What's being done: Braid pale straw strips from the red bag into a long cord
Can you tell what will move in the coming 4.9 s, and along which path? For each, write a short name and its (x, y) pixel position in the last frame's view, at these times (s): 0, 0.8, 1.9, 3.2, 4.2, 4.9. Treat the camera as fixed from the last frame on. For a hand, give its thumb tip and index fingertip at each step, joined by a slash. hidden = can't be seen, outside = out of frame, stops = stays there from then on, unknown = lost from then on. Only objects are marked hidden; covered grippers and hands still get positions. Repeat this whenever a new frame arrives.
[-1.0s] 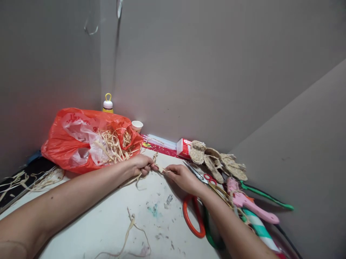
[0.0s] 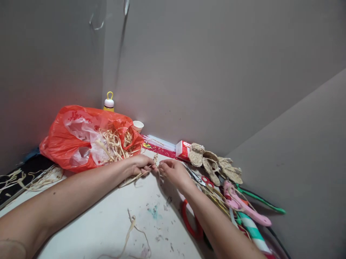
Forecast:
right hand: (161, 163)/(159, 168) (156, 160)/(157, 169) (157, 165)/(165, 168) (158, 167)/(164, 169) stops

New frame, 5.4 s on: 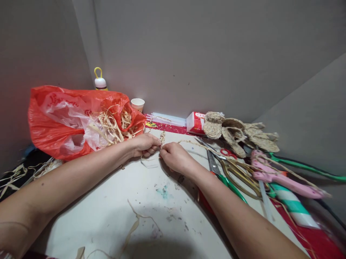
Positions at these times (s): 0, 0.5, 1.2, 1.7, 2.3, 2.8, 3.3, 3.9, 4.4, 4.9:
left hand: (163, 145)/(155, 145) (163, 144)/(162, 148) (163, 144)/(160, 150) (163, 148)/(163, 153) (161, 149)/(160, 153) (158, 147)/(156, 150) (157, 146)/(155, 150) (121, 145)/(112, 151) (118, 139)/(127, 140) (124, 96)/(126, 114)
right hand: (159, 152)/(158, 159) (140, 203)/(144, 212) (160, 146)/(163, 153) (163, 146)/(164, 152) (161, 146)/(166, 152) (162, 147)/(166, 153) (162, 146)/(166, 151) (162, 147)/(168, 152) (162, 147)/(164, 153) (161, 147)/(164, 154)

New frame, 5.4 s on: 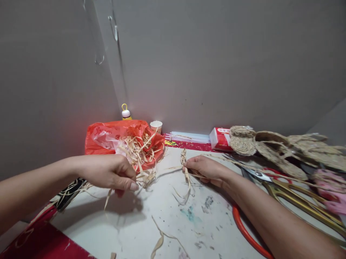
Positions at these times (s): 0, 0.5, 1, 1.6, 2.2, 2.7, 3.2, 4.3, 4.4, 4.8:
long pale straw strip: (139, 180) (147, 189) (153, 200) (152, 191) (152, 202) (151, 201) (152, 201) (154, 207) stops
left hand: (138, 191)/(125, 202) (137, 174)/(126, 179) (149, 189)/(144, 191) (173, 153)/(170, 157) (182, 161)/(183, 164) (183, 166)/(182, 170) (182, 164)/(178, 166) (186, 169)/(187, 170) (186, 170)/(186, 166) (188, 170)/(187, 167)

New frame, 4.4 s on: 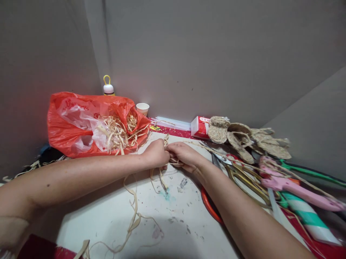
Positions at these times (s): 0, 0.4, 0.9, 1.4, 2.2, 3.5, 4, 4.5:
left hand: (167, 156)/(167, 151) (169, 155)/(168, 152) (169, 152)/(167, 156) (165, 150)/(168, 156) (166, 144)/(162, 152) (168, 150)/(169, 157) stops

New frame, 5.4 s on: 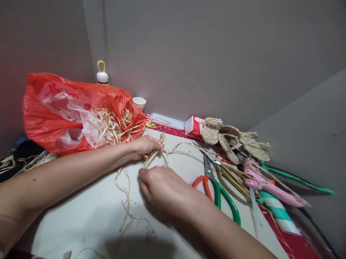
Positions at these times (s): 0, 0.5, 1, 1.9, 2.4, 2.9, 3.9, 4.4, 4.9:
long pale straw strip: (125, 190) (125, 188) (125, 187) (125, 188) (129, 191) (129, 190) (132, 189) stops
left hand: (164, 147)/(163, 152) (164, 147)/(162, 151) (163, 149)/(163, 153) (158, 151)/(159, 158) (161, 158)/(166, 157) (160, 146)/(159, 152) (164, 152)/(161, 154) (161, 150)/(160, 152) (162, 149)/(161, 151)
right hand: (145, 182)/(146, 188) (162, 144)/(163, 149) (161, 145)/(165, 152) (160, 149)/(162, 154) (158, 149)/(166, 155) (159, 148)/(163, 153) (162, 153)/(167, 160) (157, 156)/(157, 163) (159, 165)/(154, 164)

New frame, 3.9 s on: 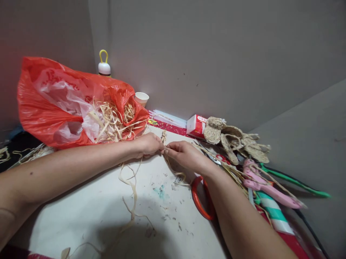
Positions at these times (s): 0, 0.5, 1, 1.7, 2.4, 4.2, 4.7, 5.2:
long pale straw strip: (132, 186) (132, 185) (132, 185) (132, 188) (132, 188) (129, 163) (133, 178) (134, 177)
left hand: (166, 149)/(163, 152) (163, 148)/(162, 149) (164, 147)/(164, 149) (164, 145)/(163, 149) (165, 147)/(161, 151) (160, 175)/(166, 176) (170, 142)/(173, 147) unknown
right hand: (164, 151)/(169, 158) (159, 154)/(158, 161) (161, 162)/(155, 161) (167, 140)/(168, 149) (162, 149)/(167, 156) (163, 147)/(166, 152) (168, 145)/(173, 151) (166, 148)/(169, 154)

